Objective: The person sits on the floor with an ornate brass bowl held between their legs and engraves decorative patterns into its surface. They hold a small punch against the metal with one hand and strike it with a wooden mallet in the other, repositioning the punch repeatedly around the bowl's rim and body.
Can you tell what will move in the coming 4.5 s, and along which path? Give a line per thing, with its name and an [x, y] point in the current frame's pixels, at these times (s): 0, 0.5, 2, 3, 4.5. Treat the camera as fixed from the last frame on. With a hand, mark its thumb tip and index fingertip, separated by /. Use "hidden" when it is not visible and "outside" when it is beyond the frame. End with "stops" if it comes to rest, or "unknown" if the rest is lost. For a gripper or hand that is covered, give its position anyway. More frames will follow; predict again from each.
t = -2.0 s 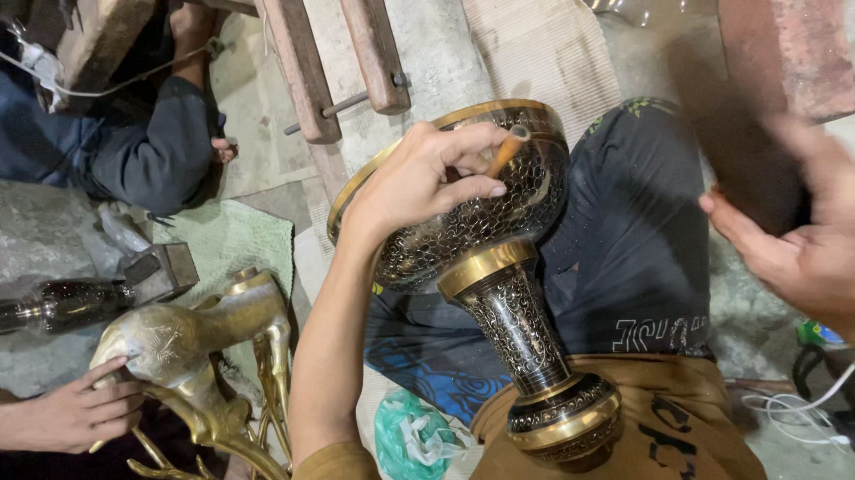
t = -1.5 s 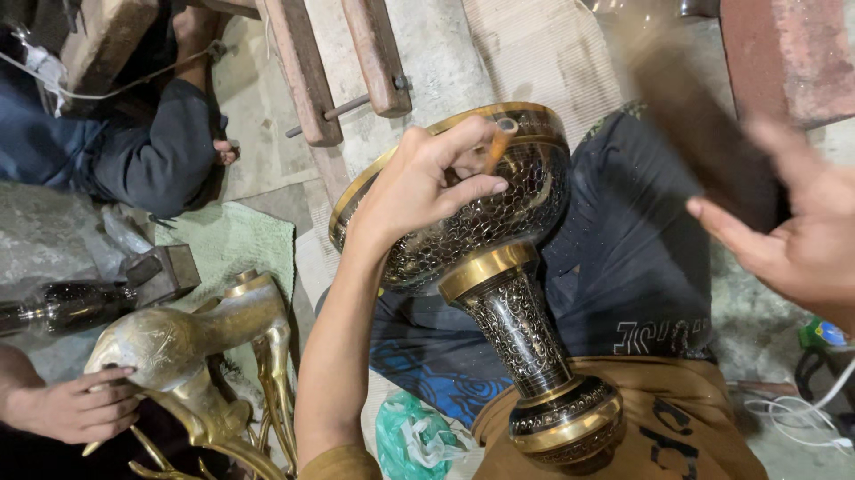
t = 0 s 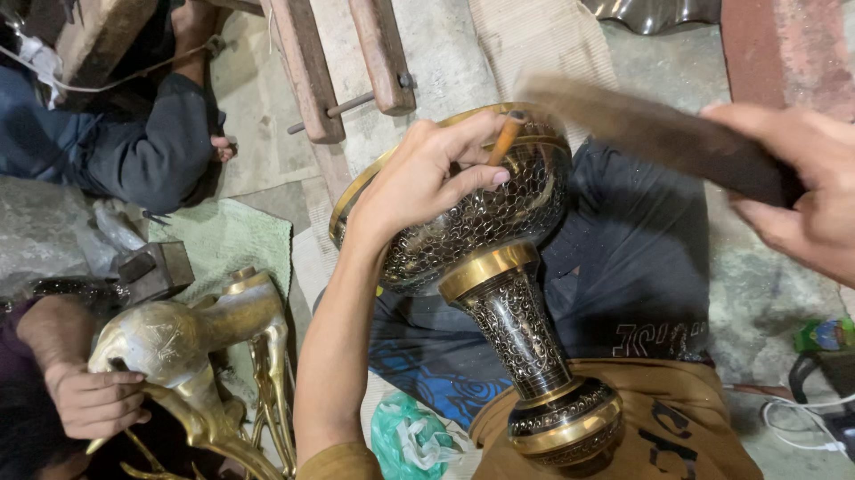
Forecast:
small orange-handled punch: [504, 141] [504, 144] [467, 136] [468, 131] [468, 129]
flat wooden mallet stick: [675, 140] [666, 147] [636, 105] [658, 68] [694, 52]
left hand: [508, 175]/[512, 125] [509, 177]/[509, 135] [485, 166]/[467, 128] [487, 160]/[476, 113] [476, 164]/[474, 121]
right hand: [730, 191]/[709, 117] [743, 201]/[706, 127] [735, 136]/[685, 61] [719, 126]/[677, 49] [714, 122]/[683, 33]

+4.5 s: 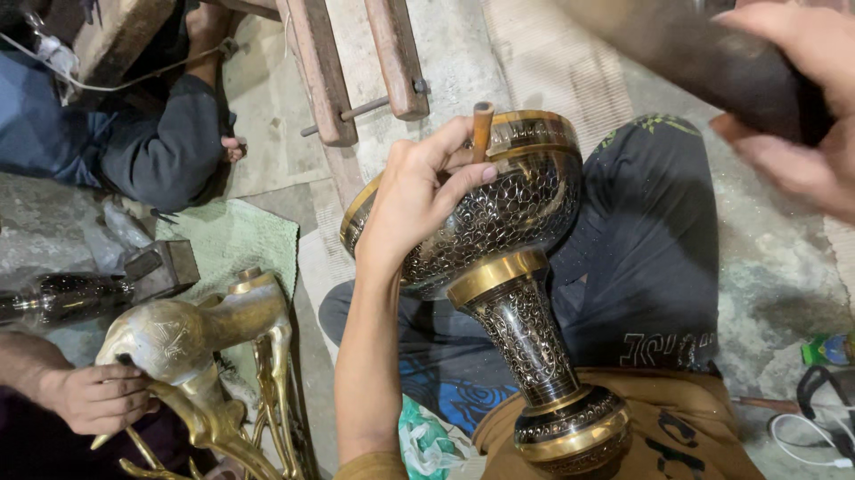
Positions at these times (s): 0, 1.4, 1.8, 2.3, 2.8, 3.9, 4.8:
small orange-handled punch: [481, 135] [484, 126] [486, 126] [468, 134] [436, 156] [436, 148] [475, 134]
flat wooden mallet stick: [708, 64] [663, 93] [671, 87] [653, 115] [600, 112] [577, 92] [650, 81]
left hand: [488, 170]/[487, 127] [495, 158]/[489, 101] [492, 159]/[493, 102] [481, 162]/[465, 110] [465, 163]/[441, 150] [459, 160]/[433, 144] [496, 156]/[480, 102]
right hand: [726, 133]/[697, 45] [720, 140]/[694, 67] [716, 143]/[691, 72] [753, 149]/[700, 83] [713, 119]/[655, 59] [689, 104]/[626, 32] [721, 158]/[682, 93]

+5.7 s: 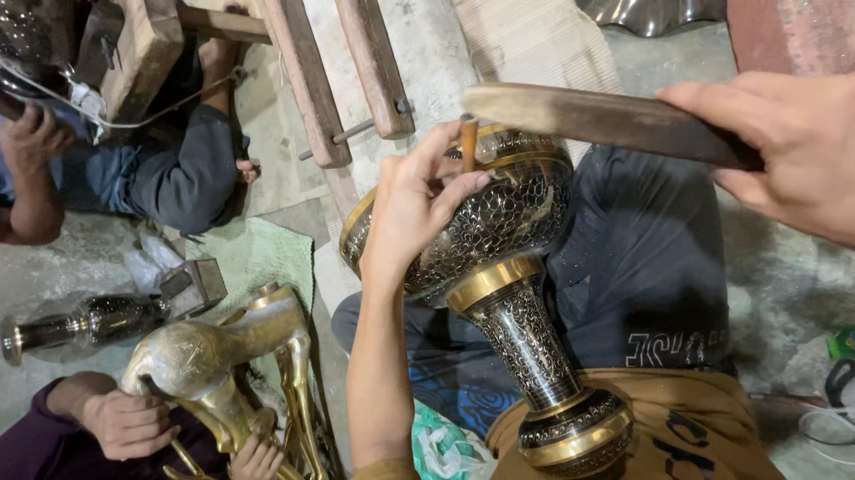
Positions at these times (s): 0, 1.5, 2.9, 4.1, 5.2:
small orange-handled punch: [469, 144] [469, 138] [515, 151] [517, 149] [521, 142]
flat wooden mallet stick: [621, 123] [644, 80] [685, 174] [696, 166] [688, 168]
left hand: [483, 174]/[464, 123] [481, 166]/[467, 112] [513, 186]/[528, 133] [514, 185]/[535, 131] [519, 180]/[536, 126]
right hand: [714, 169]/[671, 97] [690, 145]/[667, 63] [693, 219]/[703, 154] [694, 225]/[706, 160] [674, 235]/[706, 163]

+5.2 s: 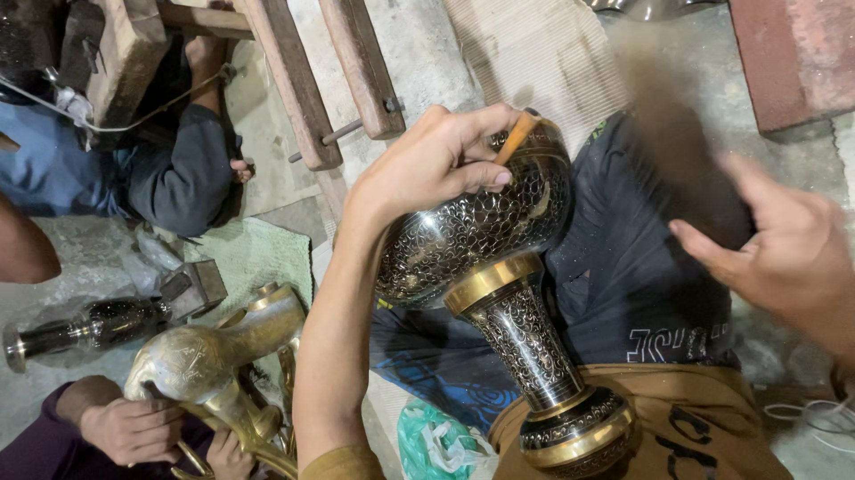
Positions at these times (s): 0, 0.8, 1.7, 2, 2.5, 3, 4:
small orange-handled punch: [514, 139] [517, 138] [519, 136] [517, 128] [517, 130] [282, 244] [315, 271]
flat wooden mallet stick: [688, 160] [668, 173] [700, 178] [747, 147] [693, 175] [621, 252] [635, 275]
left hand: [513, 179]/[530, 122] [512, 174]/[530, 122] [514, 171]/[536, 116] [515, 167]/[537, 110] [514, 164]/[529, 110] [300, 228]/[278, 235] [322, 253]/[299, 263]
right hand: [675, 229]/[707, 155] [702, 224]/[692, 159] [704, 223]/[706, 160] [700, 204]/[728, 158] [691, 236]/[718, 168] [628, 285]/[648, 246] [528, 354]/[567, 269]

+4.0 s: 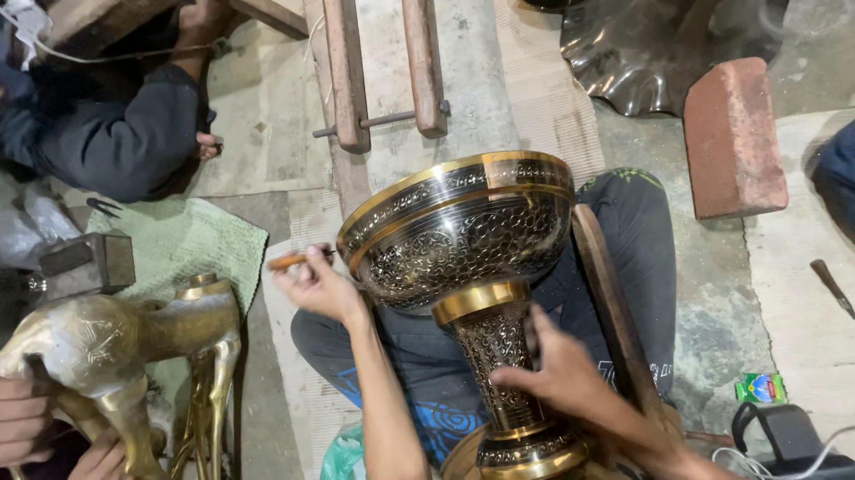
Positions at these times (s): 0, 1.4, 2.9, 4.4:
small orange-handled punch: [295, 259] [540, 210] [541, 211] [546, 217]
left hand: [307, 241]/[280, 246] [511, 294]/[501, 298] stops
right hand: [499, 378]/[540, 303] [500, 219]/[520, 193] [501, 225]/[522, 233] [500, 227]/[527, 242]

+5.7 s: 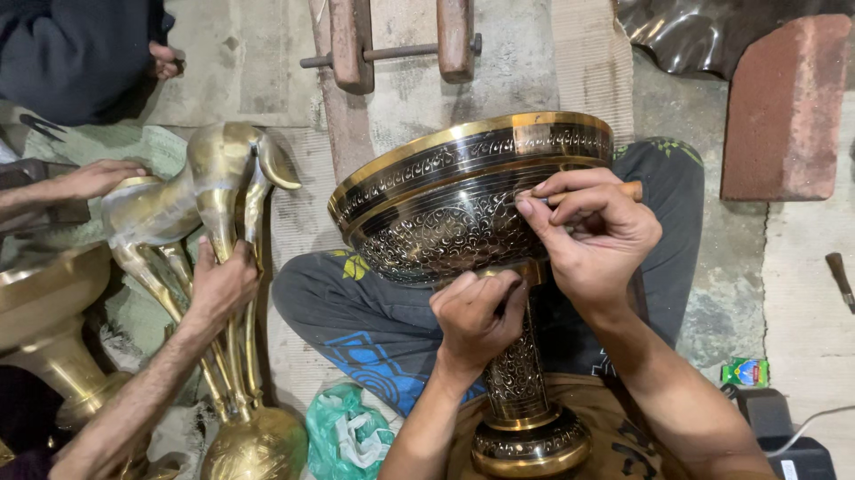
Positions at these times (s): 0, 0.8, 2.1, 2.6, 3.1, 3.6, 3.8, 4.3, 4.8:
left hand: [522, 277]/[514, 282] [514, 269]/[482, 245] [459, 167]/[455, 134] stops
right hand: [525, 199]/[552, 217] [521, 205]/[551, 226] [516, 208]/[546, 224] [523, 203]/[551, 226] [516, 209]/[546, 228] [514, 211]/[544, 225] [511, 210]/[541, 225] [516, 210]/[544, 227] [519, 213]/[549, 230]

